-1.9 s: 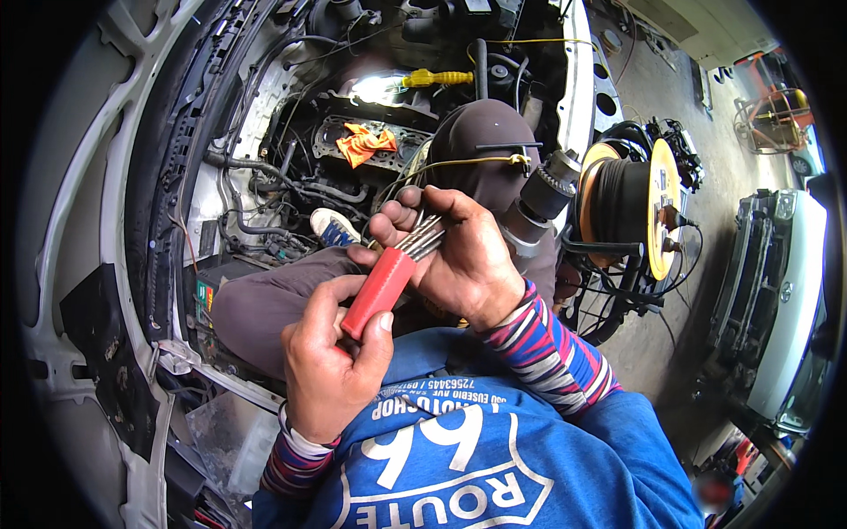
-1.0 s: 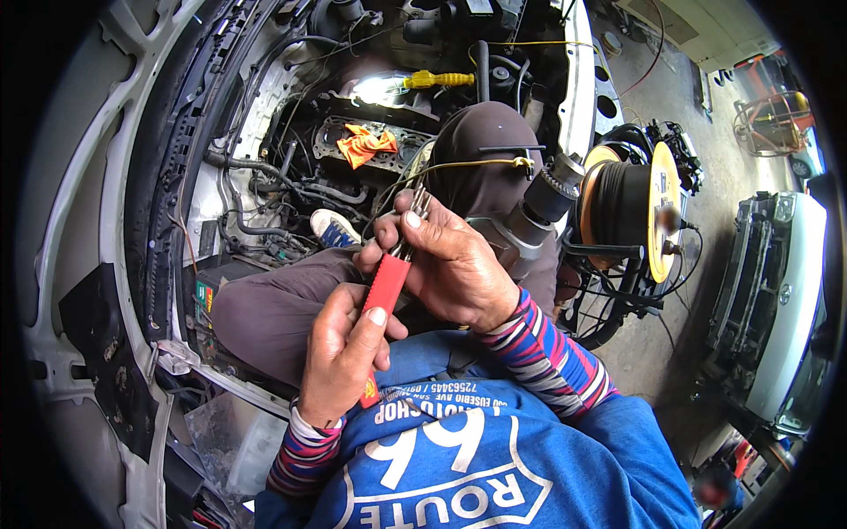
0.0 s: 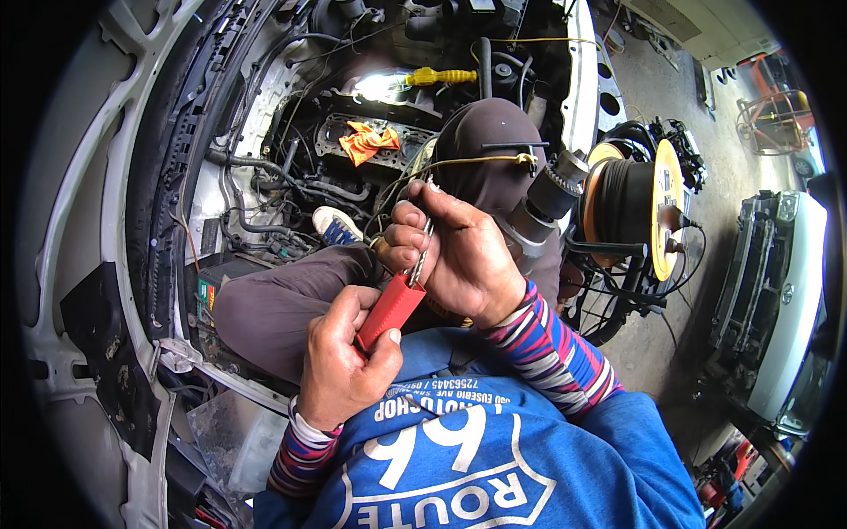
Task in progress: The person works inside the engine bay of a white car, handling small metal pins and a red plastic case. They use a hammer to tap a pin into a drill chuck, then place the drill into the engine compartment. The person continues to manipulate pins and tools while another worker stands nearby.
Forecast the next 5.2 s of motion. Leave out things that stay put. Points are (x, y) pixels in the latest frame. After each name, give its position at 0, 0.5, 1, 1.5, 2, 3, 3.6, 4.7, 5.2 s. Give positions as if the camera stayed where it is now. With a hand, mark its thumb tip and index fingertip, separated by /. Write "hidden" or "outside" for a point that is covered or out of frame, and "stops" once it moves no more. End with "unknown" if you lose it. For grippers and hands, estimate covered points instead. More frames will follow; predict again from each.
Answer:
plain red plastic case tube: (390, 312) (363, 330) (319, 252) (332, 228) (339, 223) (317, 213) (318, 209) (327, 228) (289, 234)
red case cap with yellow label: hidden hidden hidden (299, 312) (301, 313) (303, 300) (302, 303) (294, 304) (263, 311)
bunch of metal pins (drill bits): (423, 238) (421, 235) (410, 256) (408, 269) stops
left hand: (390, 330)/(383, 308) (402, 317)/(375, 319) (339, 243)/(343, 199) (371, 242)/(377, 223) (377, 243)/(377, 228) (360, 236)/(363, 230) (358, 230)/(365, 222) (367, 255)/(368, 243) (339, 268)/(330, 255)
right hand: (434, 185)/(420, 188) (438, 185)/(403, 183) (417, 215)/(370, 222) (400, 275)/(353, 248) (431, 264)/(352, 249) (429, 253)/(344, 251) (420, 251)/(346, 255) (416, 248)/(345, 263) (413, 245)/(340, 254)

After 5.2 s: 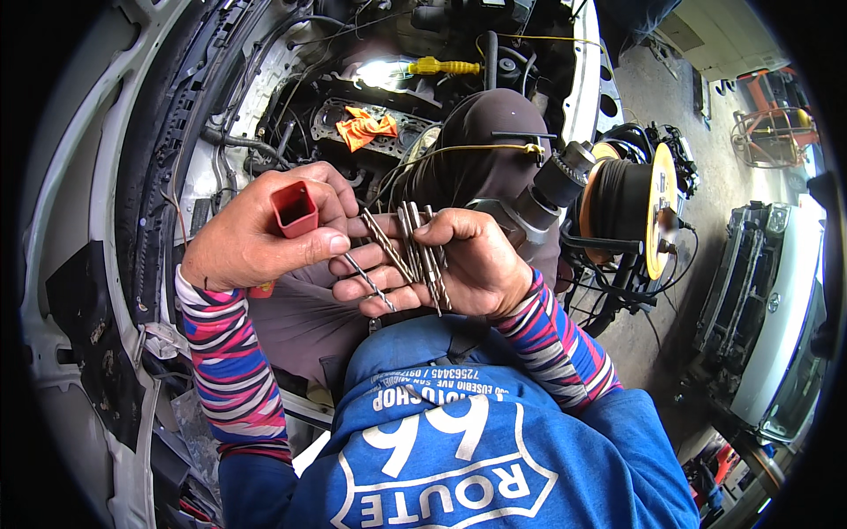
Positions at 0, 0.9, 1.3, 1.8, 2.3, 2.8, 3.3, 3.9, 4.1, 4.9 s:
plain red plastic case tube: (294, 209) (331, 193) (327, 188) (358, 203) (382, 203) (293, 200) (343, 200) (304, 196) (355, 260) (378, 277)
red case cap with yellow label: (262, 290) (307, 299) hidden hidden hidden (280, 283) (290, 291) (301, 300) hidden hidden
bunch of metal pins (drill bits): (417, 253) (412, 251) (412, 251) (411, 250) (416, 262) (410, 247) (409, 246) (411, 235) (415, 231) (417, 221)
left hand: (346, 246)/(335, 234) (371, 206)/(365, 199) (371, 200)/(367, 187) (382, 208)/(384, 192) (402, 228)/(398, 212) (348, 221)/(343, 212) (367, 216)/(355, 204) (352, 214)/(339, 208) (405, 276)/(367, 259) (421, 286)/(378, 262)
right hand: (423, 226)/(344, 234) (423, 224)/(365, 225) (421, 217)/(367, 230) (450, 161)/(366, 233) (451, 163)/(371, 238) (411, 189)/(354, 219) (406, 199)/(352, 220) (401, 210)/(375, 205) (409, 201)/(384, 195) (415, 190)/(394, 178)

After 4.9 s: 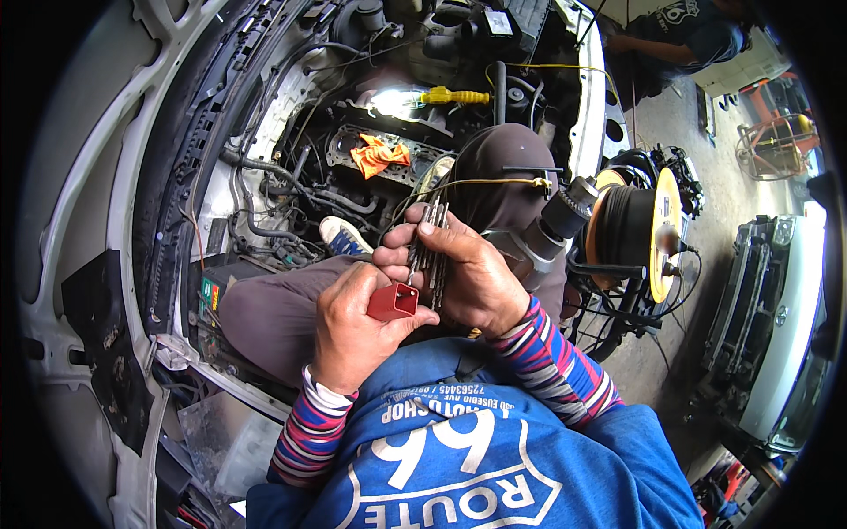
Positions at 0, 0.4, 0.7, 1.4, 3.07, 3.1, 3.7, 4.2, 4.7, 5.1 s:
plain red plastic case tube: (393, 303) (395, 285) (387, 286) (396, 295) (425, 287) (425, 285) (411, 274) (408, 274) (422, 286) (438, 287)
bunch of metal pins (drill bits): (430, 251) (431, 242) (428, 238) (443, 228) (451, 226) (447, 228) (429, 226) (429, 224) (438, 224) (445, 222)
left hand: (433, 313)/(394, 289) (429, 286)/(396, 270) (421, 279)/(394, 278) (415, 304)/(401, 294) (444, 307)/(432, 311) (441, 306)/(430, 307) (425, 275)/(421, 288) (421, 282)/(419, 302) (400, 302)/(407, 305) (379, 297)/(389, 301)
right hand: (429, 223)/(409, 211) (424, 228)/(408, 213) (440, 225)/(410, 212) (445, 210)/(436, 213) (437, 225)/(422, 235) (433, 229)/(416, 239) (417, 222)/(404, 236) (417, 223)/(407, 244) (431, 214)/(419, 241) (448, 208)/(422, 237)

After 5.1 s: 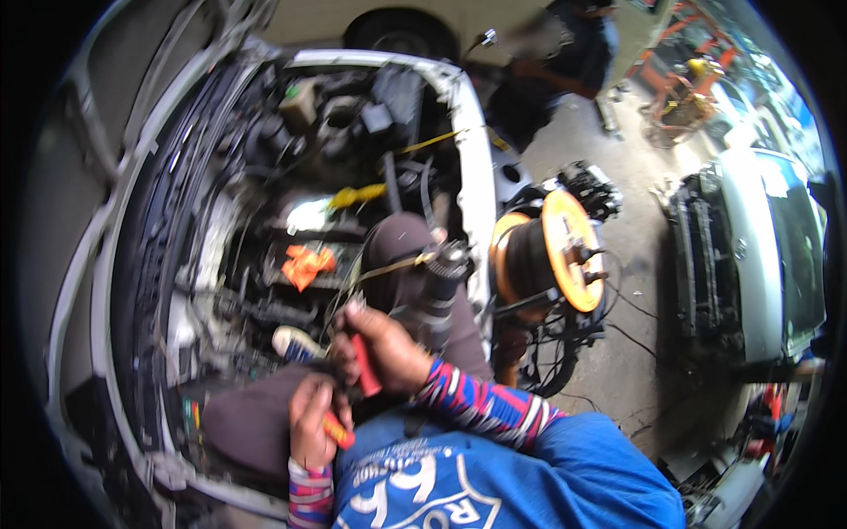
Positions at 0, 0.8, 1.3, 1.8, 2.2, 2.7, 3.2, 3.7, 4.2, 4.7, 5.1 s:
plain red plastic case tube: (364, 365) (365, 373) (357, 378) (363, 385) stops
red case cap with yellow label: (337, 431) (297, 350) (295, 359) (289, 365) (288, 365) (276, 362) (280, 362) (272, 376) (278, 372) (291, 367) (300, 363)
bunch of metal pins (drill bits): (355, 313) (347, 332) (340, 341) (336, 353) (331, 359) (325, 362) (329, 360) (329, 359) (332, 356) (335, 366) (337, 369)
left hand: (322, 385)/(333, 387) (322, 323)/(332, 320) (315, 332)/(329, 330) (315, 349)/(320, 343) (314, 356)/(315, 353) (301, 349)/(303, 349) (306, 351)/(309, 350) (281, 337)/(286, 338) (306, 355)/(305, 351) (332, 362)/(328, 347) (324, 355)/(322, 350)
right hand: (353, 302)/(340, 330) (352, 334)/(334, 348) (335, 348)/(323, 357) (330, 363)/(326, 372) (337, 369)/(330, 380) (339, 374)/(330, 383) (346, 359)/(331, 382) (348, 357)/(310, 372) (350, 310)/(320, 371) (354, 308)/(329, 382) (352, 311)/(333, 385)

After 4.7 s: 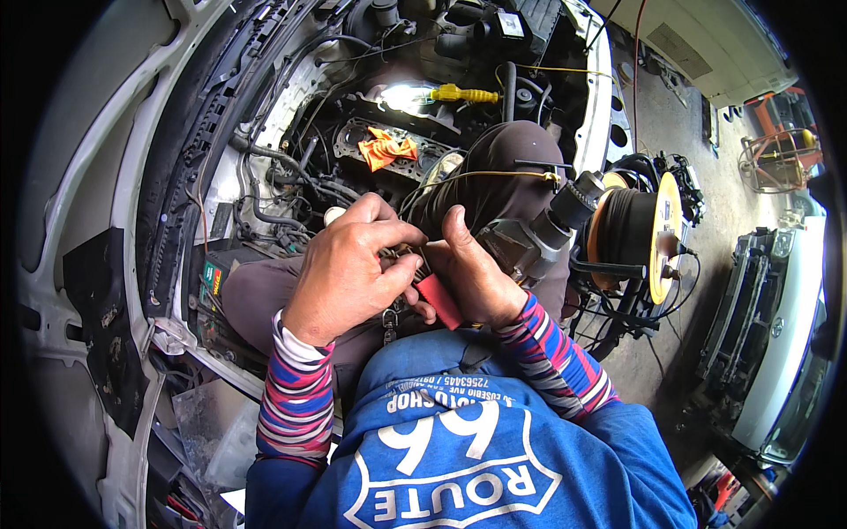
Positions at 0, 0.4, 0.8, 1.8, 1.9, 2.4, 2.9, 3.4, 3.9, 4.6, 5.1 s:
plain red plastic case tube: (441, 302) (442, 301) (441, 299) (441, 294) (442, 290) (438, 251) (413, 255) (415, 256) (431, 267) (449, 307) (448, 308)
red case cap with yellow label: (359, 251) (371, 250) (339, 239) hidden hidden hidden hidden (370, 303) hidden hidden (369, 244)
bunch of metal pins (drill bits): (414, 264) (414, 268) (412, 259) (421, 256) (420, 249) (443, 213) (442, 218) (453, 207) (452, 221) (433, 249) (431, 264)
left hand: (412, 258)/(412, 239) (404, 248)/(403, 241) (382, 225)/(382, 225) (410, 260)/(412, 238) (408, 255)/(410, 225) (442, 275)/(430, 261) (407, 274)/(383, 266) (421, 278)/(386, 273) (445, 305)/(405, 290) (408, 233)/(410, 217) (418, 246)/(418, 237)
right hand: (465, 203)/(396, 281) (460, 206)/(398, 285) (450, 204)/(388, 275) (426, 223)/(418, 282) (427, 220)/(416, 276) (460, 200)/(426, 192) (460, 191)/(428, 196) (482, 190)/(445, 168) (473, 192)/(449, 182) (472, 186)/(391, 223) (466, 192)/(388, 239)

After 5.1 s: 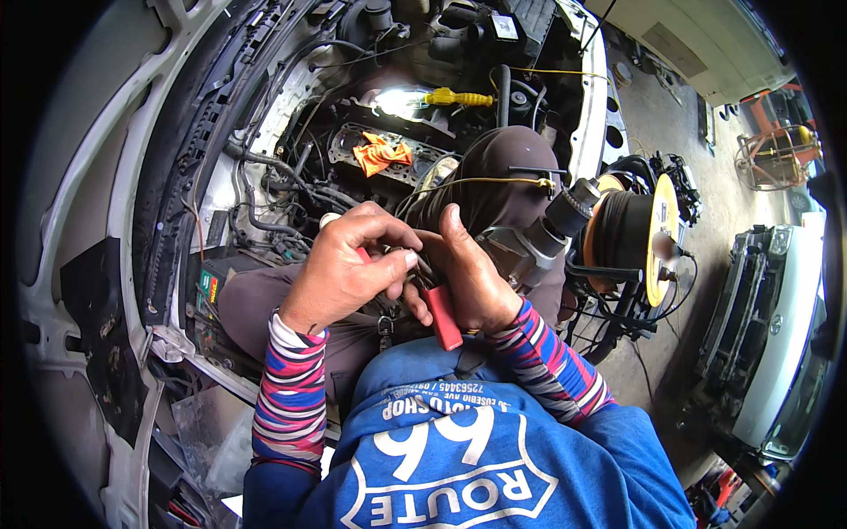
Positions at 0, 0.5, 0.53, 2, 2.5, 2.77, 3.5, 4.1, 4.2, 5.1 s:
plain red plastic case tube: (443, 317) (443, 319) (444, 319) (431, 341) (439, 327) (439, 330) (438, 310) (426, 295) (415, 296) (307, 302)
red case cap with yellow label: (363, 255) (338, 284) (339, 283) (385, 283) (389, 279) (391, 283) (404, 262) (407, 240) (406, 247) (274, 284)
bunch of metal pins (drill bits): (425, 274) (428, 284) (429, 284) (404, 311) hidden hidden hidden hidden hidden hidden
single metal pin (drill bit): (412, 259) (380, 227) (375, 223) (386, 217) (394, 217) (395, 228) (380, 231) hidden hidden hidden
left hand: (412, 256)/(411, 247) (340, 210)/(349, 212) (335, 208)/(344, 209) (355, 210)/(363, 221) (363, 209)/(371, 221) (363, 214)/(377, 227) (347, 220)/(354, 219) (451, 341)/(393, 209) (453, 336)/(400, 206) (310, 298)/(252, 274)
right hand: (459, 201)/(383, 249) (414, 264)/(391, 262) (416, 271)/(389, 260) (394, 325)/(388, 317) (399, 306)/(396, 303) (395, 313)/(391, 301) (395, 281)/(392, 282) (405, 253)/(387, 254) (399, 254)/(380, 249) (419, 283)/(417, 238)

